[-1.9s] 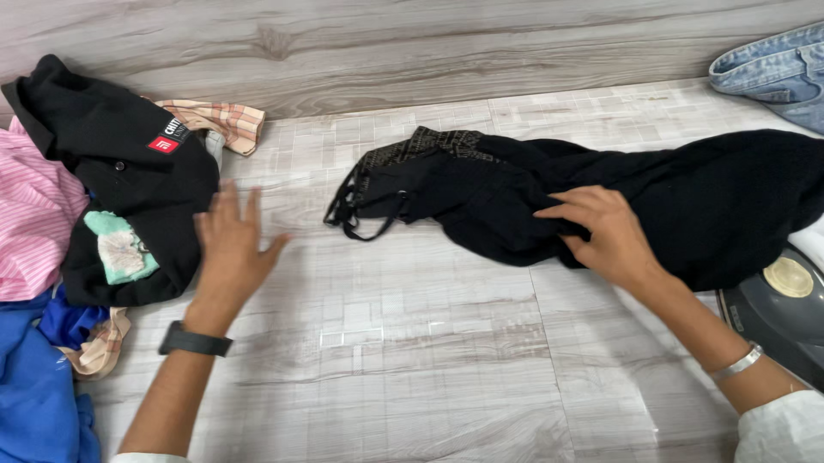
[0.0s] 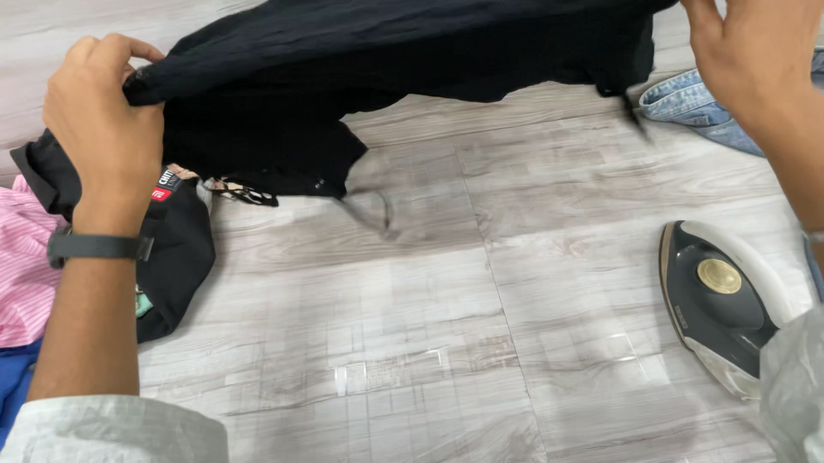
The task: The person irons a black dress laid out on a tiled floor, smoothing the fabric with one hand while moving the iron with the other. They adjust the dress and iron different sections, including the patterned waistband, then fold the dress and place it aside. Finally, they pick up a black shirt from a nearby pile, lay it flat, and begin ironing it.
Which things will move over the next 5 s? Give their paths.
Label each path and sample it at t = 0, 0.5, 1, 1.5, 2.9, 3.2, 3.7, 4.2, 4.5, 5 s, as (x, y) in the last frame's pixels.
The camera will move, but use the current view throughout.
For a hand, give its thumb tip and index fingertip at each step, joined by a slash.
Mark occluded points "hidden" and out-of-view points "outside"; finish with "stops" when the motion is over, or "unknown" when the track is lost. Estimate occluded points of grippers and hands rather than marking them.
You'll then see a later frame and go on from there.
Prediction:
black dress with patterned band: (373, 58) (427, 296) (432, 318) (444, 325) (421, 295) (427, 297) (444, 262) (442, 270) (425, 283) (449, 256)
gray iron with white handle: (727, 302) (727, 302) (727, 302) (727, 302) (727, 302) (727, 302) (727, 302) (778, 290) (597, 290) (325, 266)
left hand: (154, 101)/(155, 80) (241, 335)/(235, 305) (442, 308)/(442, 291) (442, 279)/(444, 247) (278, 237)/(266, 216) (332, 259)/(314, 224) (437, 256)/(423, 210) (616, 389)/(618, 337) (360, 269)/(349, 237) (280, 273)/(263, 244)
right hand: (687, 21)/(685, 25) (631, 336)/(608, 317) (580, 272)/(570, 223) (591, 245)/(596, 237) (607, 101)/(619, 72) (545, 307)/(523, 239) (679, 271)/(715, 199) (761, 273)/(783, 244) (608, 268)/(612, 232) (340, 248)/(348, 231)

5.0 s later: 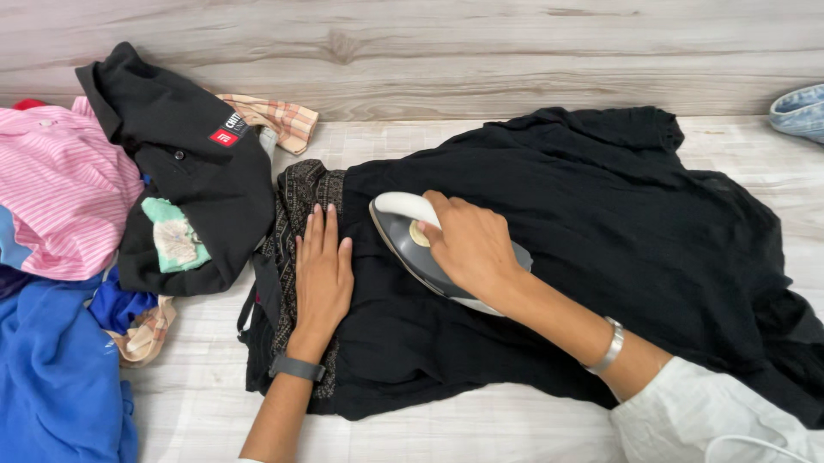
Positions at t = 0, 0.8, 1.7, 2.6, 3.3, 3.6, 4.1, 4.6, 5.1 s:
black dress with patterned band: (534, 251) (501, 219) (525, 240) (517, 252) (504, 291) (509, 307) (544, 263) (507, 298) (502, 303)
gray iron with white handle: (431, 251) (441, 286) (477, 330) (520, 337) (822, 312) (810, 363) (452, 263) (582, 196) (717, 234)
left hand: (345, 243)/(330, 209) (321, 241)/(322, 210) (320, 241)/(325, 210) (445, 215)/(436, 184) (439, 257)/(435, 219) (435, 265)/(425, 225) (388, 244)/(362, 216) (427, 267)/(399, 225) (426, 269)/(402, 229)
right hand: (422, 227)/(431, 209) (444, 286)/(455, 261) (452, 338)/(457, 307) (481, 334)/(495, 307) (746, 252)/(776, 254) (723, 312)/(740, 294) (418, 245)/(450, 228) (543, 156)/(580, 155) (660, 191)/(707, 198)

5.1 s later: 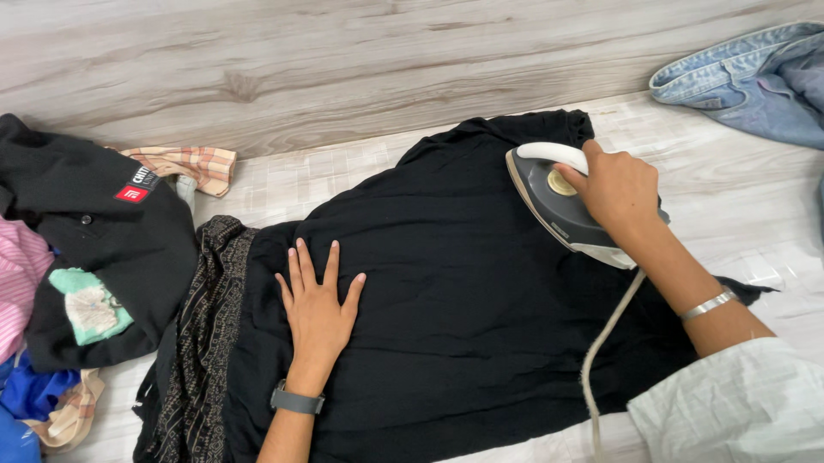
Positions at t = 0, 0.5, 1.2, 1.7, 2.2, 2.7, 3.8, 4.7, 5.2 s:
black dress with patterned band: (438, 296) (447, 303) (477, 304) (496, 341) (489, 342) (488, 330) (469, 314) (469, 323) (474, 328)
gray iron with white handle: (573, 199) (588, 278) (618, 202) (652, 295) (640, 304) (633, 300) (546, 196) (638, 177) (657, 217)
left hand: (361, 277)/(332, 242) (393, 259)/(365, 234) (472, 244)/(455, 210) (492, 310)/(476, 268) (578, 220)/(574, 201) (540, 175)/(527, 138) (440, 247)/(433, 216) stops
right hand: (555, 170)/(594, 170) (578, 279)/(587, 250) (598, 181)/(627, 165) (639, 289)/(663, 267) (626, 309)/(644, 282) (617, 305)/(635, 276) (524, 164)/(539, 135) (623, 152)/(633, 126) (627, 190)/(638, 158)

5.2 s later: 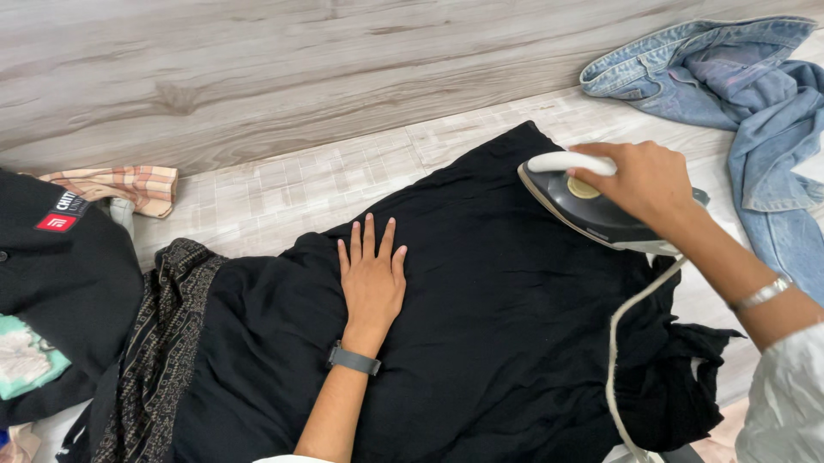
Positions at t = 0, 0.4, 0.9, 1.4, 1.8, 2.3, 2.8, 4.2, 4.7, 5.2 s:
black dress with patterned band: (438, 322) (431, 336) (437, 310) (440, 319) (449, 324) (439, 315) (402, 305) (408, 306) (377, 322) (380, 287)
gray iron with white handle: (595, 202) (475, 289) (511, 184) (554, 205) (607, 206) (574, 247) (476, 254) (500, 214) (521, 245) (389, 349)
left hand: (402, 249)/(390, 220) (383, 235)/(361, 212) (404, 250)/(392, 217) (412, 252)/(403, 220) (415, 252)/(406, 221) (388, 230)/(372, 202) (354, 217)/(333, 191) (375, 253)/(372, 221) (326, 277)/(325, 247) (304, 276)/(308, 247)
right hand: (567, 178)/(574, 149) (462, 272)/(455, 230) (489, 153)/(501, 131) (535, 174)/(549, 149) (591, 169)/(607, 150) (559, 221)/(563, 190) (456, 230)/(460, 197) (477, 194)/(482, 168) (496, 232)/(495, 204) (373, 348)/(360, 304)

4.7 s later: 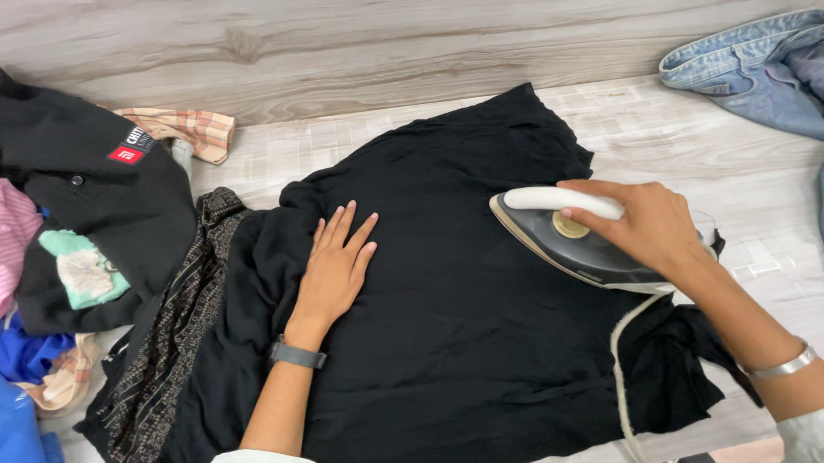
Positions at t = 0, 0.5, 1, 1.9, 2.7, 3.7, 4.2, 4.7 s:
black dress with patterned band: (418, 296) (425, 261) (419, 289) (421, 301) (429, 295) (439, 317) (448, 299) (460, 298)
gray iron with white handle: (586, 235) (431, 325) (602, 258) (491, 267) (600, 209) (547, 247) (473, 182) (574, 159)
left hand: (372, 244)/(374, 214) (351, 240)/(357, 212) (352, 238)/(358, 211) (349, 239)/(354, 210) (352, 244)/(358, 216) (423, 215)/(402, 188) (446, 223)/(415, 191) (463, 238)/(447, 201)
right hand: (559, 218)/(562, 188) (416, 321)/(406, 275) (580, 231)/(593, 199) (466, 258)/(462, 225) (577, 179)/(592, 153) (530, 221)/(536, 189) (454, 150)/(466, 122) (563, 120)/(580, 99)

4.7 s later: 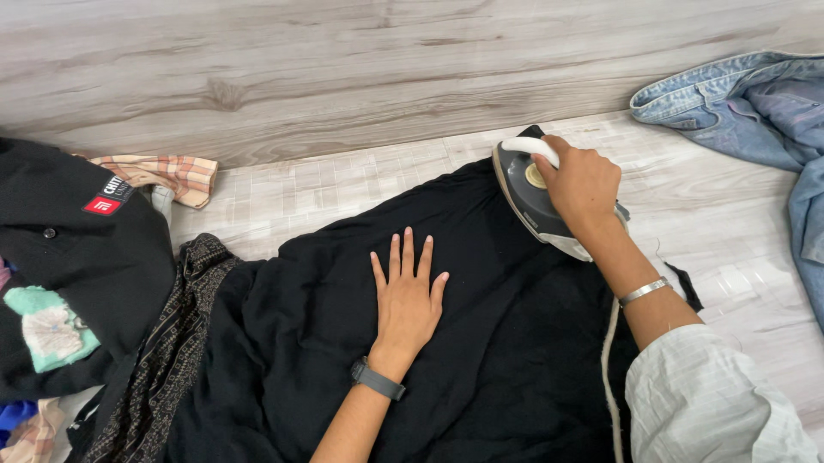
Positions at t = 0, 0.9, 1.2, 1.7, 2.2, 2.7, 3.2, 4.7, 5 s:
black dress with patterned band: (444, 334) (436, 382) (422, 373) (427, 395) (416, 360) (403, 358) (442, 356) (409, 365) (395, 331)
gray iron with white handle: (547, 193) (628, 250) (571, 268) (349, 342) (572, 251) (563, 259) (600, 211) (735, 251) (735, 251)
left hand: (444, 274)/(428, 238) (435, 310)/(426, 270) (284, 287)/(274, 261) (239, 294)/(226, 273) (268, 295)/(222, 274) (503, 311)/(480, 257) (499, 311)/(483, 265) (346, 415)/(347, 338) (352, 312)/(337, 266)
right hand: (534, 157)/(549, 137) (618, 218)/(632, 194) (556, 251)/(560, 217) (313, 343)/(307, 298) (549, 225)/(559, 198) (544, 246)/(540, 215) (586, 184)/(600, 162) (548, 419)/(514, 304) (535, 324)/(500, 236)

